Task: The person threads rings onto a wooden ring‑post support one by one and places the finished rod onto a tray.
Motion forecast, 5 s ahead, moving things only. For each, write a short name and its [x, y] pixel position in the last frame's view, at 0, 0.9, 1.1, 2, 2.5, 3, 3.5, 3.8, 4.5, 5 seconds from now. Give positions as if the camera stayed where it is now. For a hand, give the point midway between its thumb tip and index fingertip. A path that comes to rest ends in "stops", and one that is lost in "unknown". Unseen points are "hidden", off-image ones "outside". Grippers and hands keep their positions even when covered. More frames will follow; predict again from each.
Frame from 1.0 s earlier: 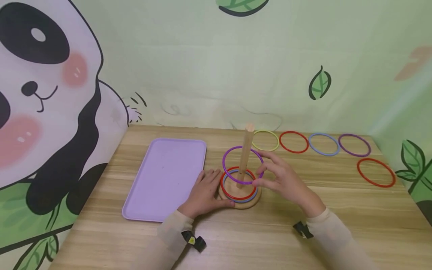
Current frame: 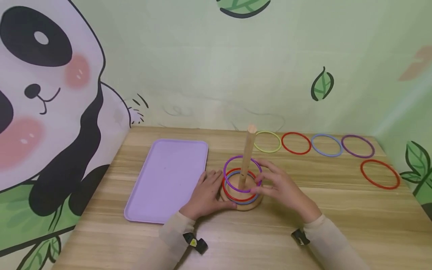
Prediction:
purple plastic ring: [243, 174] [242, 181] [242, 182] [242, 187] stops
yellow plastic ring: [267, 142] [267, 142] [267, 142] [267, 142] [267, 142] [267, 142] [266, 159] stops
right hand: [249, 187] [248, 190] [247, 190] [246, 188] [262, 168] [259, 156] [262, 168] stops

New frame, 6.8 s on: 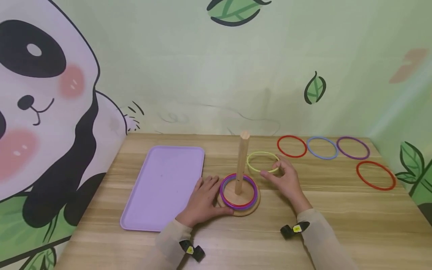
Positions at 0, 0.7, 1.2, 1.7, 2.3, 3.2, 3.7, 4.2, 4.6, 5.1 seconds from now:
yellow plastic ring: [263, 163] [265, 156] [275, 147] [279, 140] [279, 125] [268, 118] [257, 125] [252, 133] [248, 139] [245, 148]
right hand: [261, 170] [264, 164] [274, 157] [277, 151] [280, 139] [274, 134] [265, 142] [259, 149] [255, 156] [251, 165]

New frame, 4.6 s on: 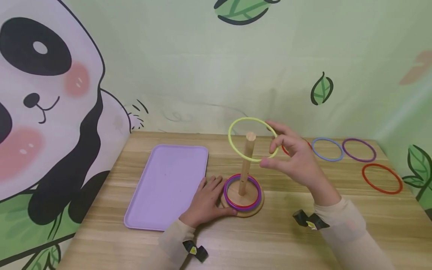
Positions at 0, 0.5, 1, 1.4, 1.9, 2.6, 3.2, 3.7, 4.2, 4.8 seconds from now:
yellow plastic ring: [254, 140] [251, 149] [248, 159] [247, 163] [248, 170] [246, 178] [243, 186] [243, 190] stops
right hand: [261, 158] [256, 166] [252, 173] [251, 177] [252, 182] [249, 187] [245, 191] [244, 195] [242, 193] [264, 168]

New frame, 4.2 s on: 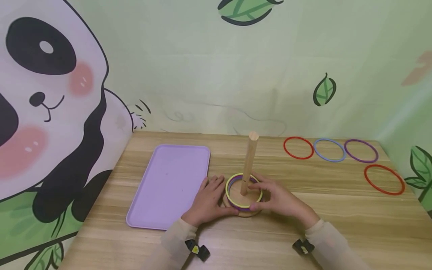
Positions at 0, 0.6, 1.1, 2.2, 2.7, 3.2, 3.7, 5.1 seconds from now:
red plastic ring: [298, 148] [298, 148] [298, 148] [290, 165] [292, 165] [293, 161] [294, 158] [294, 151]
right hand: [244, 193] [266, 168] [283, 159] [284, 172] [285, 171] [287, 168] [288, 166] [289, 161]

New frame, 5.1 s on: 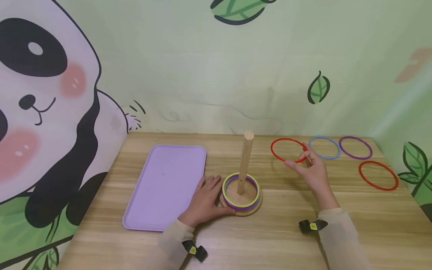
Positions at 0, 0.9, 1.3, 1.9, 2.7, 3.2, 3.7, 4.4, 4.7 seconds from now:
red plastic ring: [290, 150] [290, 147] [293, 143] [293, 134] [292, 123] [286, 119] [275, 121] [255, 132] [252, 138]
right hand: [284, 159] [287, 156] [291, 154] [292, 147] [292, 138] [288, 137] [278, 137] [260, 152] [256, 160]

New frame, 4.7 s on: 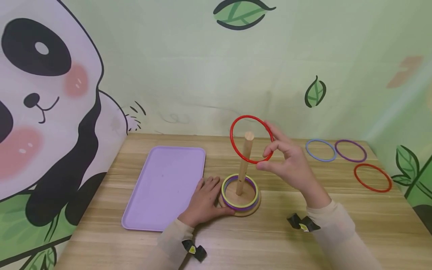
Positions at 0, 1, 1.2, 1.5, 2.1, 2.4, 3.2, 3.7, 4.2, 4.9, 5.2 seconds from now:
red plastic ring: [252, 140] [244, 164] [244, 169] [242, 176] [240, 185] [240, 187] stops
light blue plastic ring: [321, 151] [321, 151] [321, 151] [321, 151] [321, 151] [321, 151] [321, 151] [321, 151] [323, 149] [306, 161] [306, 161]
right hand: [256, 160] [247, 180] [247, 183] [244, 189] [243, 194] [242, 195] [241, 185] [289, 167] [302, 156] [296, 169] [295, 167]

